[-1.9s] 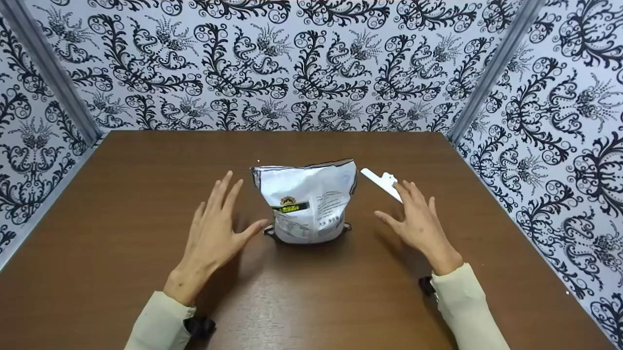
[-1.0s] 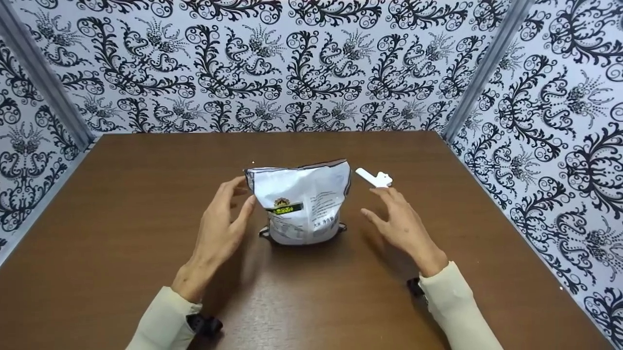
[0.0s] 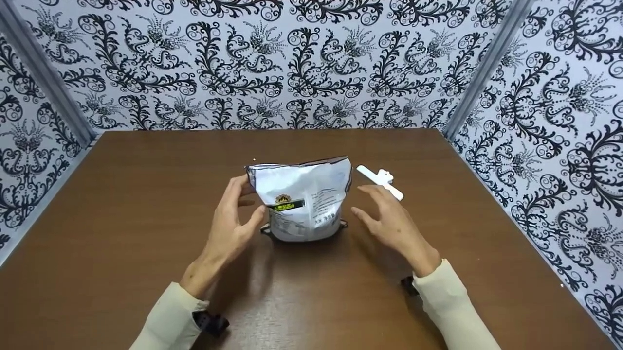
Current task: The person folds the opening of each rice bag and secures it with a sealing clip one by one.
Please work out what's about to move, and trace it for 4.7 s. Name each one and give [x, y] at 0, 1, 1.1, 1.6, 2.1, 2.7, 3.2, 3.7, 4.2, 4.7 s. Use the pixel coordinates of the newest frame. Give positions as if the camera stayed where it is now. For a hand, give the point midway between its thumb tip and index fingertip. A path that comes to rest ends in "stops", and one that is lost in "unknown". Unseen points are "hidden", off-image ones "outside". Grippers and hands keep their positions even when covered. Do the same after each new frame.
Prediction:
left hand: [266, 194] [275, 200] [276, 199] [276, 200] [277, 201] [273, 201] [270, 202] [269, 195] [263, 178] [264, 170]
right hand: [357, 201] [349, 203] [348, 204] [347, 198] [348, 193] [349, 194] [350, 195] [349, 194] [348, 191] [347, 188]

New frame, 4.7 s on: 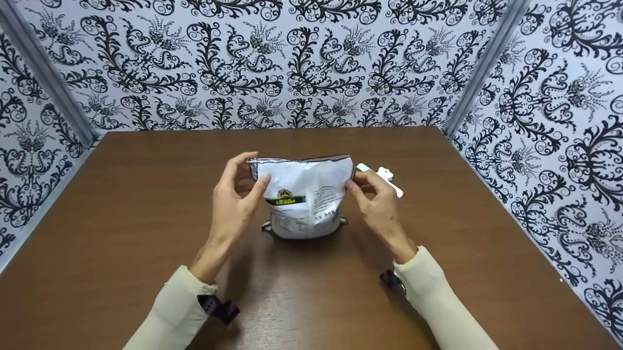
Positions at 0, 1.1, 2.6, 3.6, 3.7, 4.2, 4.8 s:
white rice bag: [304, 197] [306, 198] [310, 200] [314, 204] stops
left hand: [264, 168] [291, 164] [316, 164] [336, 162] stops

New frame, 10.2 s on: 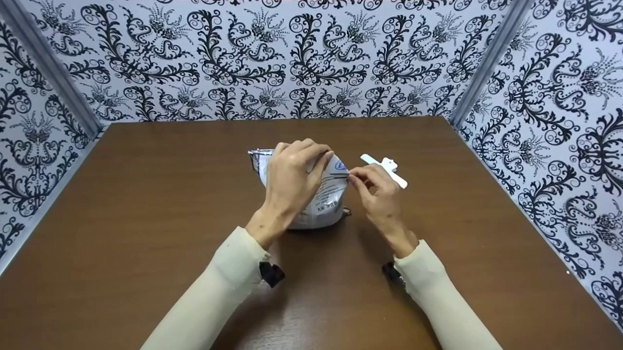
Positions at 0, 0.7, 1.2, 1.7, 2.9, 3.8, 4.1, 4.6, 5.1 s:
right hand: [351, 178] [348, 179] [343, 169] [339, 167] [343, 171] [346, 176] stops

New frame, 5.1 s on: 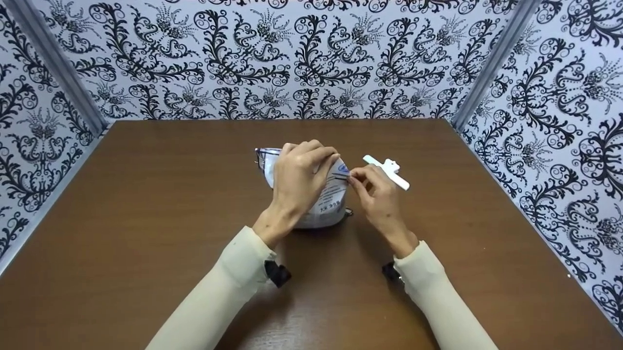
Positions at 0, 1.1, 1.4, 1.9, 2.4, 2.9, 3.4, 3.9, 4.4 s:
right hand: [350, 180] [352, 184] [353, 184] [353, 183] [354, 183] [353, 184] [356, 184] [367, 179] [376, 180]

